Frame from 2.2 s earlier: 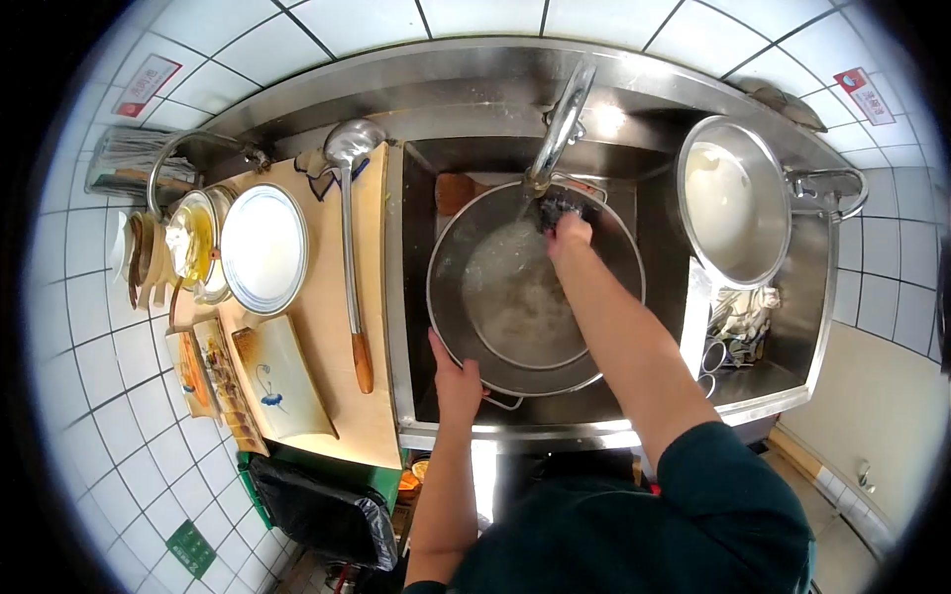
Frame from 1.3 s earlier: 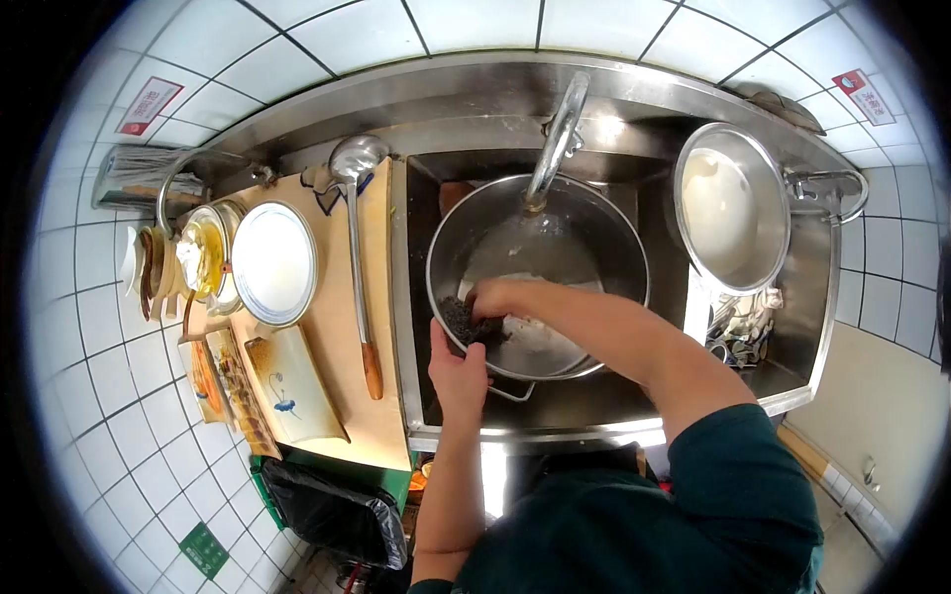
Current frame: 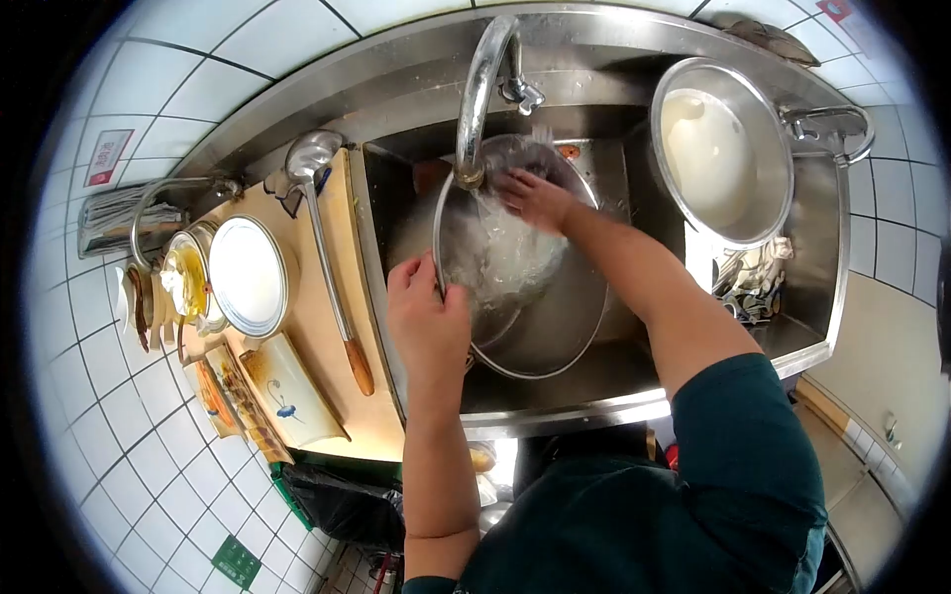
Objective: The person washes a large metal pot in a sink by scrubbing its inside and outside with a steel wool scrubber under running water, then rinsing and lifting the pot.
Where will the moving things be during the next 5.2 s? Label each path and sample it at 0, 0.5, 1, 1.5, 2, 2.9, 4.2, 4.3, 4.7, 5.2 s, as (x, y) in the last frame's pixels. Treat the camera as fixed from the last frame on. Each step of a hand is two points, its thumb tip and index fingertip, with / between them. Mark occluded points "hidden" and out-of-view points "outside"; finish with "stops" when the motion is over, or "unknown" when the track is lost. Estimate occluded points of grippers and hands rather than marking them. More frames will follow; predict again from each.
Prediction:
large metal stockpot: (505, 261) (520, 256) (516, 243) (512, 247) (513, 269) (507, 262) (493, 287) (495, 299) (550, 326) (498, 354)
steel wool scrubber: (513, 160) (437, 263) (437, 212) (462, 322) (564, 319) (446, 208) hidden hidden hidden hidden
left hand: (444, 284)/(432, 251) (430, 283)/(416, 268) (430, 286)/(420, 271) (421, 288)/(410, 275) (420, 293)/(409, 281) (423, 301)/(413, 286) (525, 344)/(512, 312) (582, 372)/(582, 332) (688, 445)/(685, 419) (629, 446)/(580, 402)
right hand: (531, 221)/(511, 209) (429, 251)/(417, 262) (448, 171)/(432, 168) (447, 312)/(443, 319) (573, 328)/(570, 320) (452, 220)/(456, 209) (514, 219)/(484, 259) (559, 254)/(546, 266) (670, 305)/(660, 306) (574, 327)/(571, 333)

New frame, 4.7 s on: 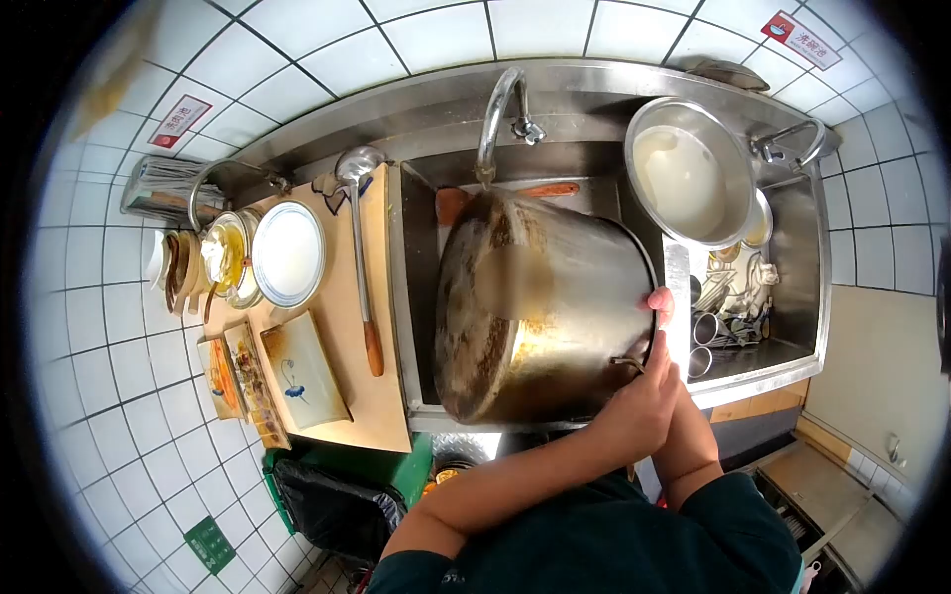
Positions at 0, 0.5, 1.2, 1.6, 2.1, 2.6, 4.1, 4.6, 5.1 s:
large metal stockpot: (542, 307) (497, 306) (503, 266) (501, 263) (496, 259) (496, 259) (517, 261) (527, 264) (533, 264)
steel wool scrubber: hidden hidden (465, 312) (495, 251) (495, 251) hidden (481, 171) (476, 185) (487, 181)
left hand: (665, 408)/(661, 385) (605, 386)/(559, 330) (516, 353)/(515, 345) (498, 332)/(502, 335) (493, 178)/(500, 193) (475, 216)/(469, 204) (478, 333)/(451, 315) (501, 342)/(465, 330) (471, 327)/(456, 321)
right hand: (645, 295)/(637, 296) (558, 291)/(557, 299) (472, 340)/(477, 305) (489, 195)/(481, 203) (522, 163)/(528, 144) (473, 199)/(457, 207) (499, 171)/(490, 178) (496, 180)/(490, 192) (491, 183)/(491, 197)

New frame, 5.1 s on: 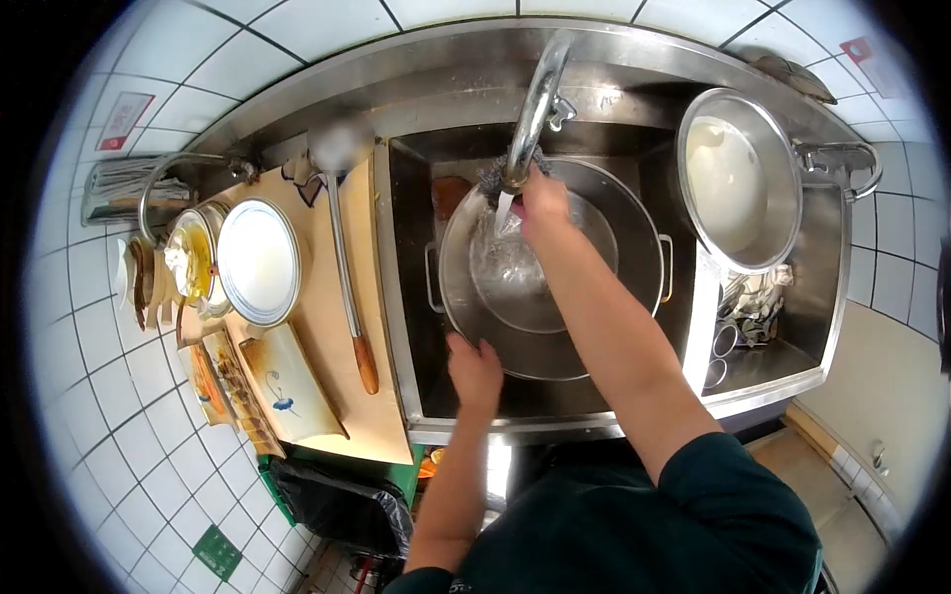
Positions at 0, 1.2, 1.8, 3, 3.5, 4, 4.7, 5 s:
steel wool scrubber: (505, 177) (463, 194) (459, 221) (471, 188) (482, 180) (474, 184) (457, 285) (485, 218)
left hand: (477, 341)/(460, 333) (486, 340)/(471, 330) (491, 330)/(479, 333) (489, 331)/(484, 344) (498, 343)/(490, 352) (498, 331)/(485, 331) (494, 336)/(481, 338) (504, 341)/(494, 346)
right hand: (503, 168)/(502, 183) (474, 183)/(477, 204) (477, 205)/(491, 216) (477, 189)/(490, 204) (494, 170)/(503, 183) (488, 183)/(498, 200) (454, 259)/(462, 261) (489, 191)/(497, 199)

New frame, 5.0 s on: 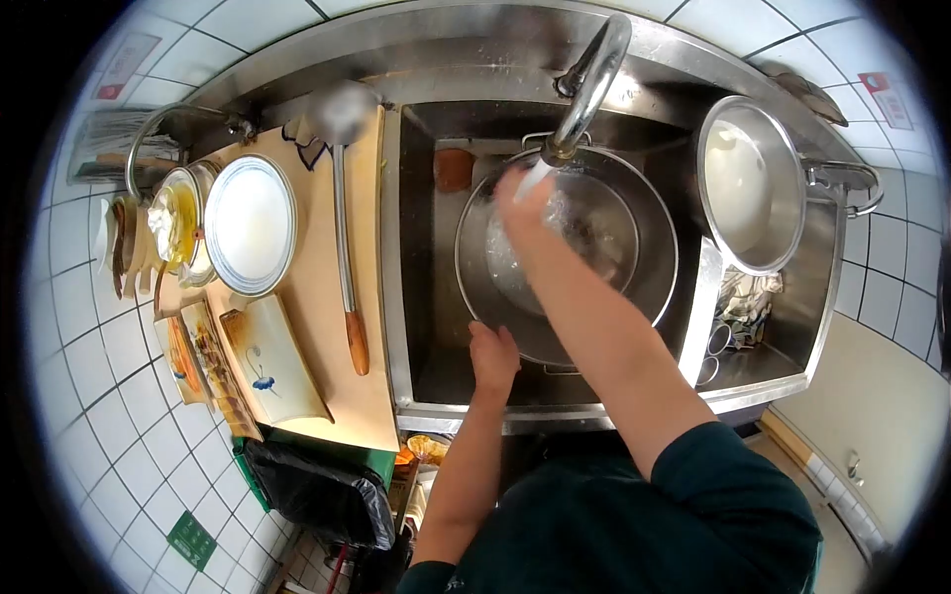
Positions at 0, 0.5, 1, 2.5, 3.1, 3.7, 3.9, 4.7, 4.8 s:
steel wool scrubber: (502, 193) (490, 190) (492, 178) (490, 168) (474, 180) (495, 184) (499, 214) (509, 303) (492, 278)
left hand: (504, 325)/(492, 330) (493, 301)/(475, 302) (500, 315)/(484, 315) (490, 316)/(474, 308) (496, 319)/(483, 317) (511, 338)/(502, 346) (511, 343)/(504, 342) (497, 339)/(498, 337) (492, 340)/(495, 339)
right hand: (501, 169)/(507, 178) (490, 180)/(504, 188) (513, 162)/(518, 184) (487, 172)/(491, 193) (481, 188)/(485, 198) (503, 180)/(501, 184) (543, 170)/(547, 170) (521, 306)/(521, 305) (508, 271)/(507, 269)

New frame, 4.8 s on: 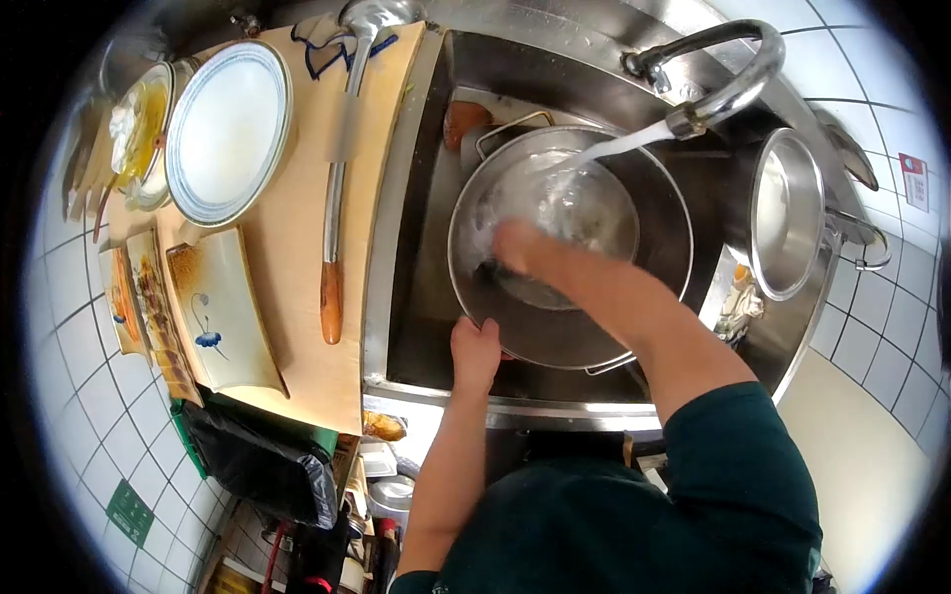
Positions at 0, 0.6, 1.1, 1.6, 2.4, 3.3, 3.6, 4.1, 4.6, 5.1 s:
large metal stockpot: (569, 245) (563, 230) (559, 242) (554, 229) (557, 247) (631, 294) (639, 332) (626, 340) (592, 243) (565, 244)
steel wool scrubber: (487, 249) (494, 194) (464, 238) (516, 112) (555, 124) (742, 253) (759, 309) (760, 321) (471, 264) (522, 170)
left hand: (489, 320)/(490, 319) (489, 310)/(491, 307) (495, 325)/(499, 324) (467, 269)/(431, 236) (452, 266)/(439, 231) (671, 406)/(664, 337) (719, 461)/(731, 401) (711, 473)/(723, 413) (560, 376)/(545, 342) (527, 278)/(493, 245)
right hand: (508, 245)/(505, 242) (517, 203)/(524, 196) (466, 252)/(463, 251) (541, 98)/(535, 102) (588, 132)/(570, 117) (723, 263)/(711, 263) (745, 327)/(739, 328) (747, 334)/(737, 336) (478, 299)/(497, 263) (548, 157)/(528, 160)

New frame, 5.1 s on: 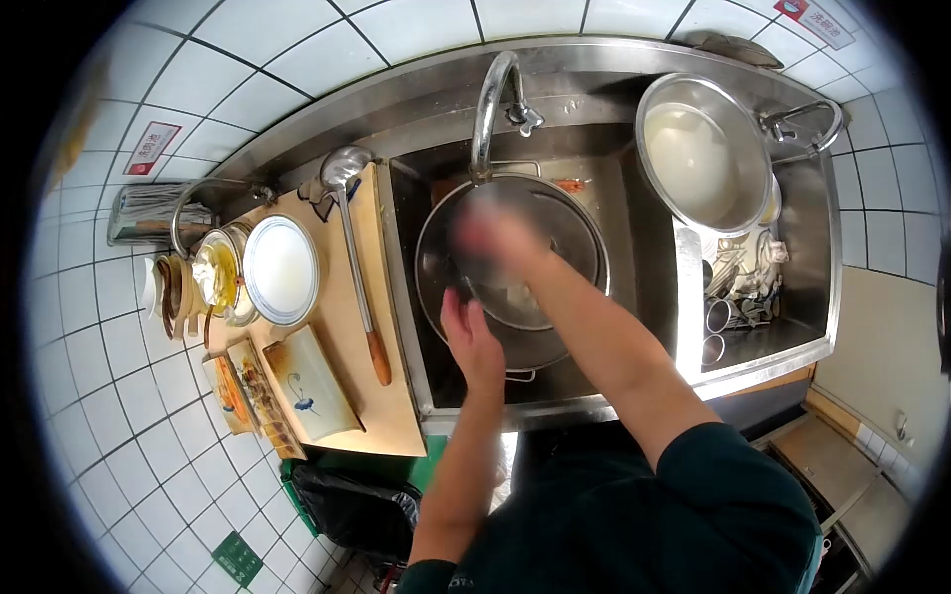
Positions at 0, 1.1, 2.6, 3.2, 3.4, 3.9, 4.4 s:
large metal stockpot: (513, 272) (513, 272) (526, 267) (533, 276) stops
steel wool scrubber: (464, 235) hidden (458, 251) (514, 203) (457, 272) (533, 205) (495, 236)
left hand: (472, 304)/(452, 291) (479, 176)/(499, 179) (480, 342)/(456, 326) (483, 350)/(466, 331) (485, 345)/(468, 327) (477, 345)/(463, 326) (470, 334)/(457, 313)
right hand: (474, 219)/(468, 225) (485, 195)/(485, 184) (462, 252)/(461, 253) (488, 219)/(488, 221) (465, 267)/(467, 264) (520, 203)/(542, 207) (482, 239)/(487, 236)

